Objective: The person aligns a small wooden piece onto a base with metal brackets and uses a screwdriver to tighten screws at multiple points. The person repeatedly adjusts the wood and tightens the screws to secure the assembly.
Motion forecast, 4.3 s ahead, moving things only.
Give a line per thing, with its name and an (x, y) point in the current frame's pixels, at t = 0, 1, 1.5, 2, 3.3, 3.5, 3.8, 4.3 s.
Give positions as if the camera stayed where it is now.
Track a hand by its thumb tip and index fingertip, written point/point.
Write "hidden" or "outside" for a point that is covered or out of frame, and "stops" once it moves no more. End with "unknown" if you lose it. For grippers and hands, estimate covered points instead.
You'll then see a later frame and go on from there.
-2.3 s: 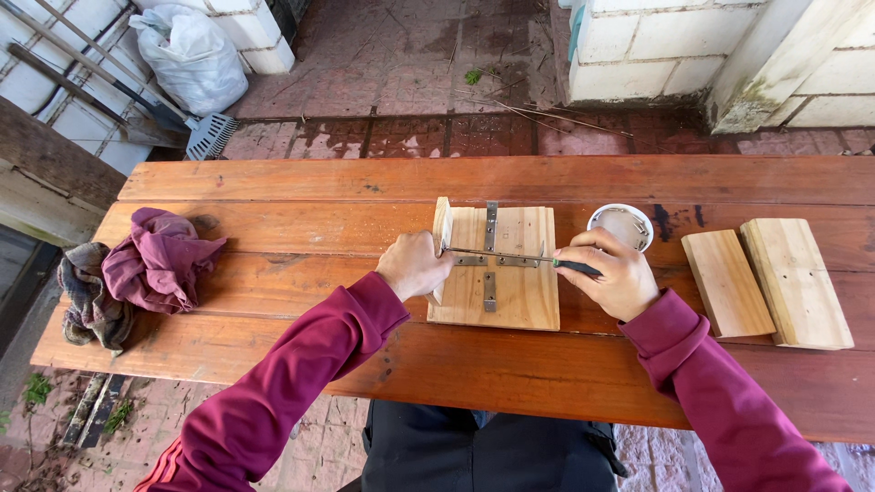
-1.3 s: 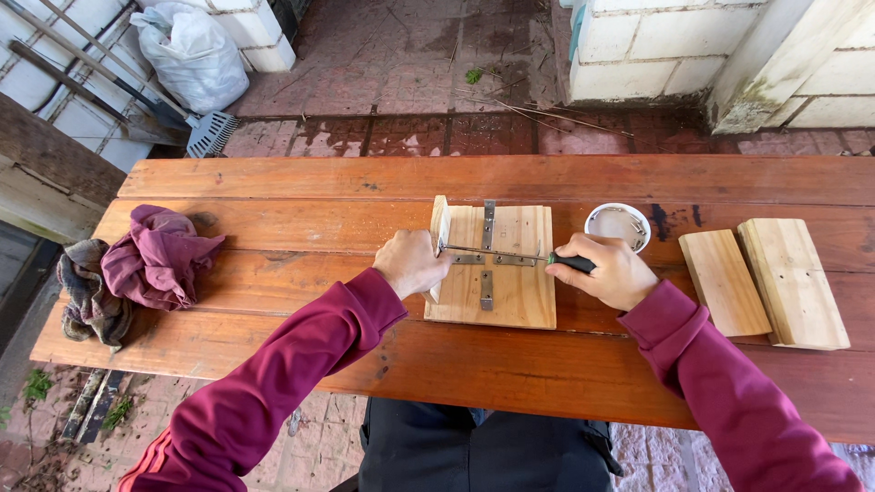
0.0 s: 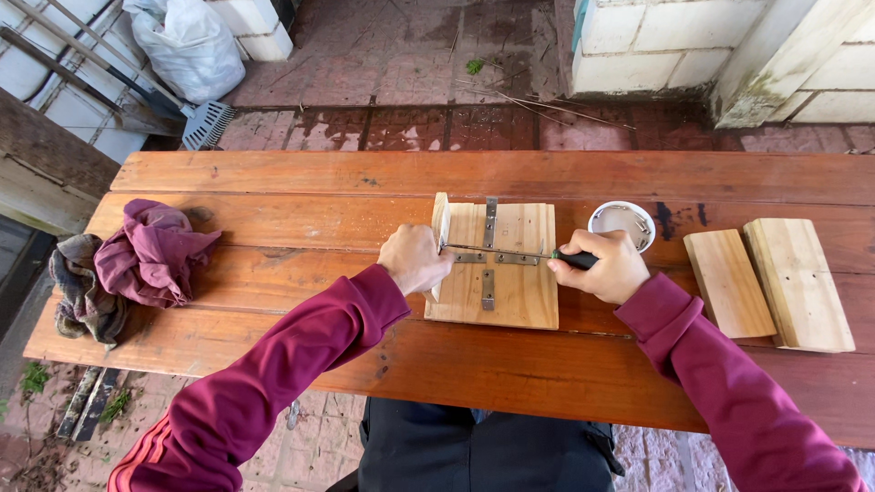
screwdriver with black and green handle: (537, 256) (530, 257) (532, 255) (551, 255) (543, 250) (565, 231) (568, 236) (573, 260)
left hand: (447, 260)/(429, 261) (446, 260)/(429, 261) (448, 259)/(429, 262) (437, 240)/(428, 248) (403, 246)/(422, 258) (402, 211)/(423, 224) (406, 209)/(421, 204) (417, 212)/(427, 201)
right hand: (555, 263)/(567, 256) (555, 258)/(560, 257) (554, 260)/(559, 254) (575, 261)/(576, 256) (570, 261)/(570, 243) (590, 252)/(584, 230) (580, 264)/(586, 244) (583, 288)/(589, 272)

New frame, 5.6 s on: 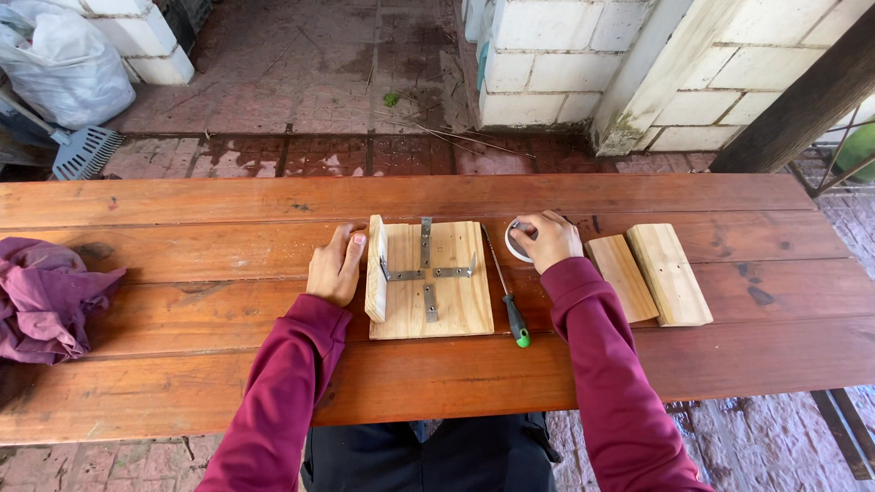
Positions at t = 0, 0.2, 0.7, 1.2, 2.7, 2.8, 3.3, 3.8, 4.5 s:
small metal screw: hidden hidden hidden (514, 219) (389, 263) stops
left hand: (360, 236)/(368, 226) (359, 236)/(366, 225) (359, 234)/(366, 224) (351, 234)/(360, 226) (376, 255)/(374, 221) stops
right hand: (515, 233)/(519, 220) (520, 227)/(518, 224) (514, 245)/(509, 239) (519, 223)/(515, 216) (397, 263)/(392, 256) (398, 262)/(393, 257) (395, 267)/(392, 261) stops

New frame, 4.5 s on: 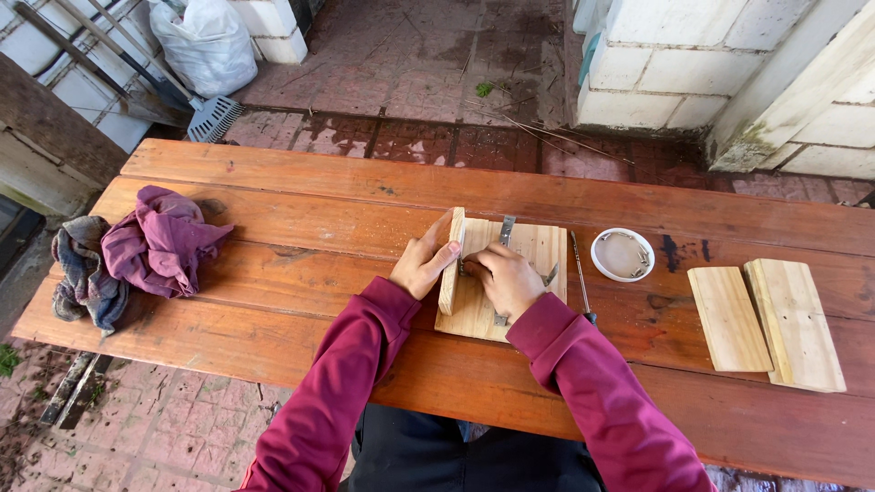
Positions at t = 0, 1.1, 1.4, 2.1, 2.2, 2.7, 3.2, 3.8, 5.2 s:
screwdriver with black and green handle: (584, 292) (576, 282) (560, 287) (549, 288) (546, 289) (549, 287) stops
right hand: (467, 264)/(465, 261) (604, 297)/(607, 280) (588, 300)/(584, 284) (576, 300)/(572, 285) (570, 301)/(567, 286) (576, 296)/(573, 282) (578, 291)/(580, 277) (579, 293)/(584, 278) (572, 269)/(576, 288)

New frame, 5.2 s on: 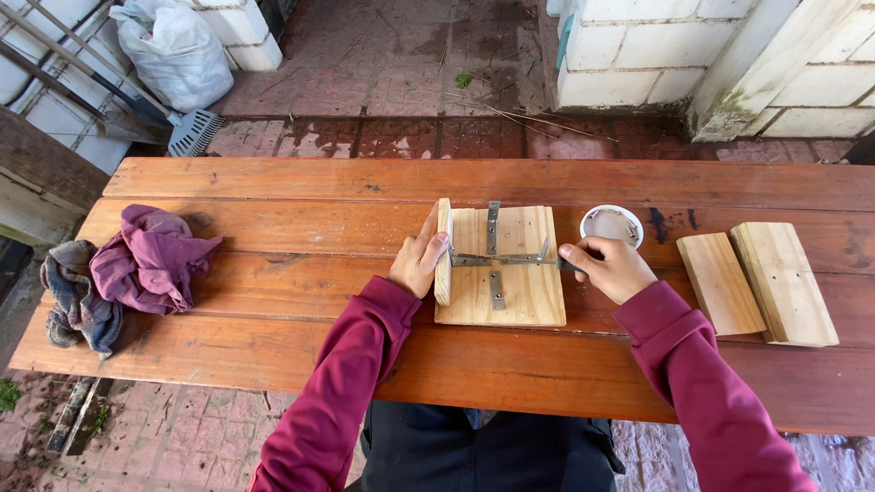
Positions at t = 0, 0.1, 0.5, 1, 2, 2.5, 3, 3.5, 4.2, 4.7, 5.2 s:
right hand: (564, 248)/(569, 267) (564, 267)/(578, 257) (562, 249)/(564, 262) (557, 258)/(556, 262) (555, 264)/(559, 259) (556, 273)/(567, 260) (553, 265)/(556, 268) (555, 256)/(559, 243) (554, 261)/(557, 248) (554, 268)/(560, 252) (552, 268)/(557, 253)

